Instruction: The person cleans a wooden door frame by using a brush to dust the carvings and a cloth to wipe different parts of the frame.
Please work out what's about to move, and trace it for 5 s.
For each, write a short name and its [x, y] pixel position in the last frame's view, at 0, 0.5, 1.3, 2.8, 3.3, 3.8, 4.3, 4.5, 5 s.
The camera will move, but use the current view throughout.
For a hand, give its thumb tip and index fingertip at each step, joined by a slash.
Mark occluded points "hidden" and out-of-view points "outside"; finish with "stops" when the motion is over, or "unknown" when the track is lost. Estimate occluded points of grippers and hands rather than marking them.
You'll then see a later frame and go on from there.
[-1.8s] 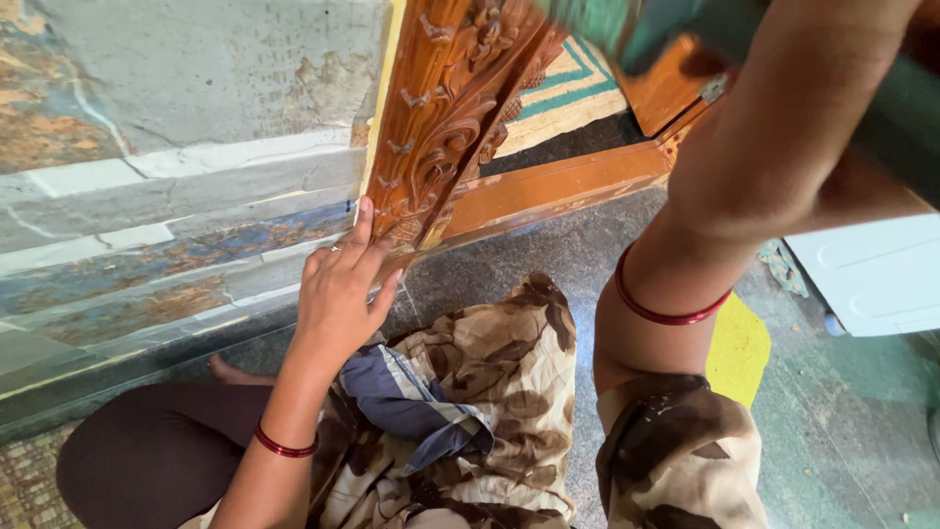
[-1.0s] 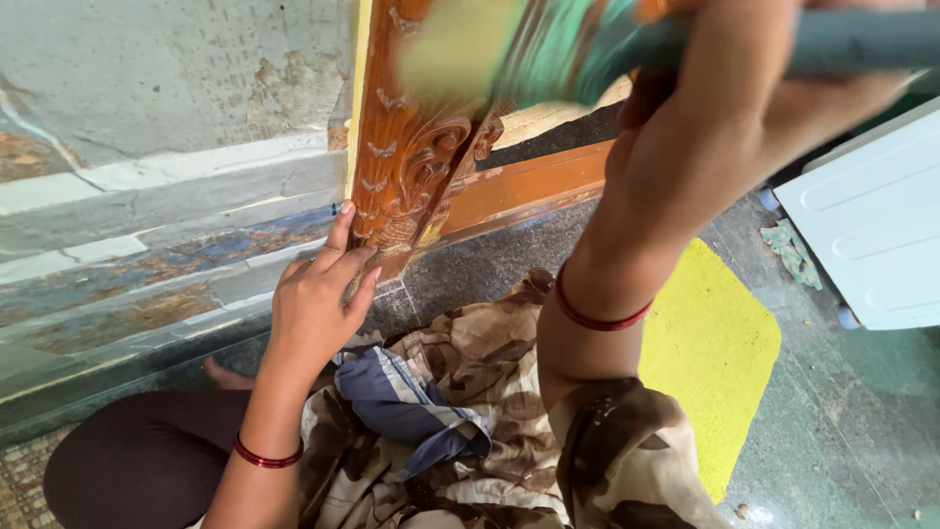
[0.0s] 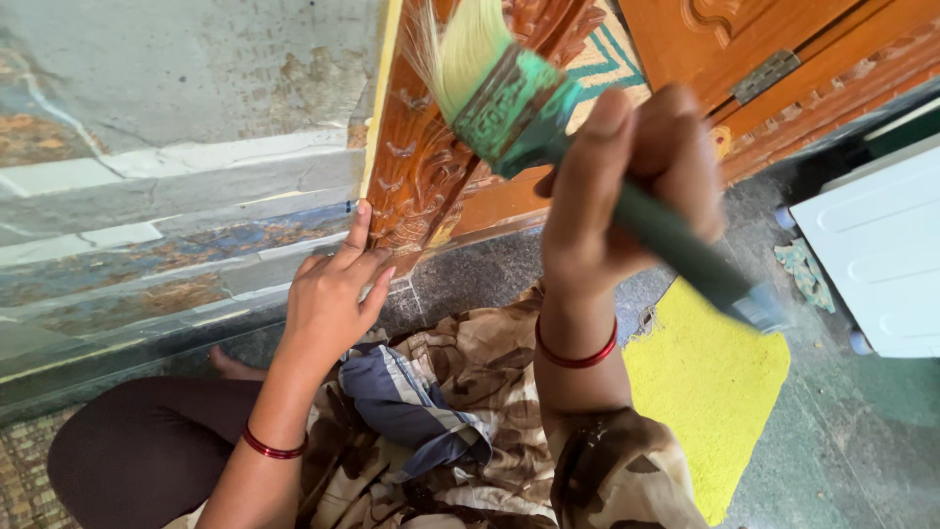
green-handled paintbrush: [566, 147] [554, 143] [554, 239] [510, 277] [483, 298] [520, 281] [429, 301] [439, 300] [427, 301]
left hand: [387, 273]/[381, 259] [381, 263]/[382, 248] [386, 263]/[390, 239] [386, 256]/[392, 238] [389, 262]/[400, 223] [350, 266]/[368, 230] [360, 266]/[370, 221] [371, 274]/[359, 240] [390, 257]/[347, 233]
right hand: [645, 105]/[622, 172] [603, 174]/[631, 178] [570, 236]/[580, 257] [503, 297]/[519, 300] [474, 303]/[491, 315] [520, 299]/[532, 306] [432, 293]/[439, 304] [450, 299]/[454, 308] [432, 302]/[433, 300]

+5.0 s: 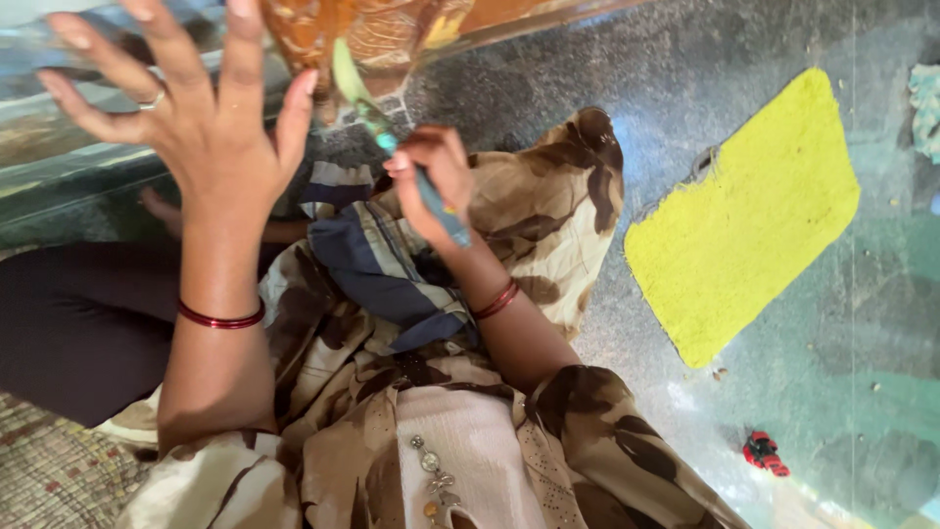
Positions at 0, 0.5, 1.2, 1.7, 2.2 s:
green-handled paintbrush: [394, 147] [398, 150] [512, 86] [546, 53] outside
left hand: [319, 69]/[243, 5] [330, 63]/[247, 2] [273, 98]/[218, 36] [274, 85]/[219, 13] [284, 77]/[224, 11]
right hand: [401, 150]/[404, 147] [410, 155]/[410, 135] [541, 73]/[514, 69] [589, 33]/[549, 32] outside

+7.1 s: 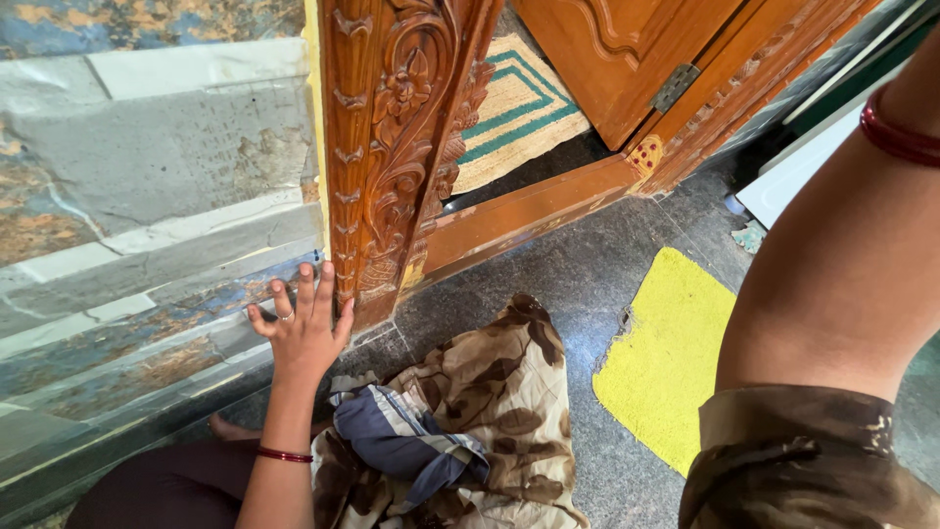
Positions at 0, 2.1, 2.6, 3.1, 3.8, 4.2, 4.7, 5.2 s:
green-handled paintbrush: hidden hidden hidden outside outside [469, 86] outside outside

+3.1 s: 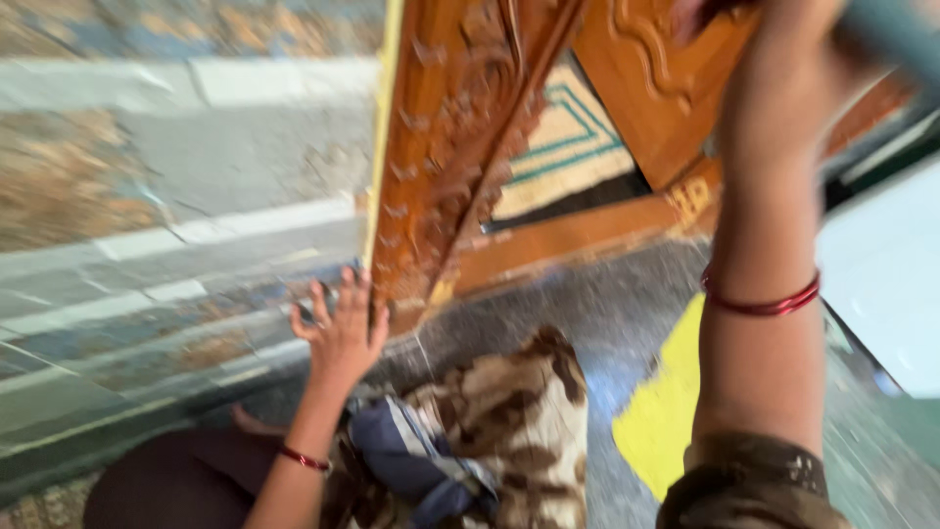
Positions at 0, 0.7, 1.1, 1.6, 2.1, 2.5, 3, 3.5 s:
green-handled paintbrush: [867, 15] outside [535, 118] outside outside outside outside outside
left hand: [385, 313]/[363, 274] [380, 309]/[373, 270] [382, 318]/[376, 271] [381, 310]/[380, 267] stops
right hand: outside outside [531, 105]/[522, 130] outside outside outside [216, 31]/outside outside

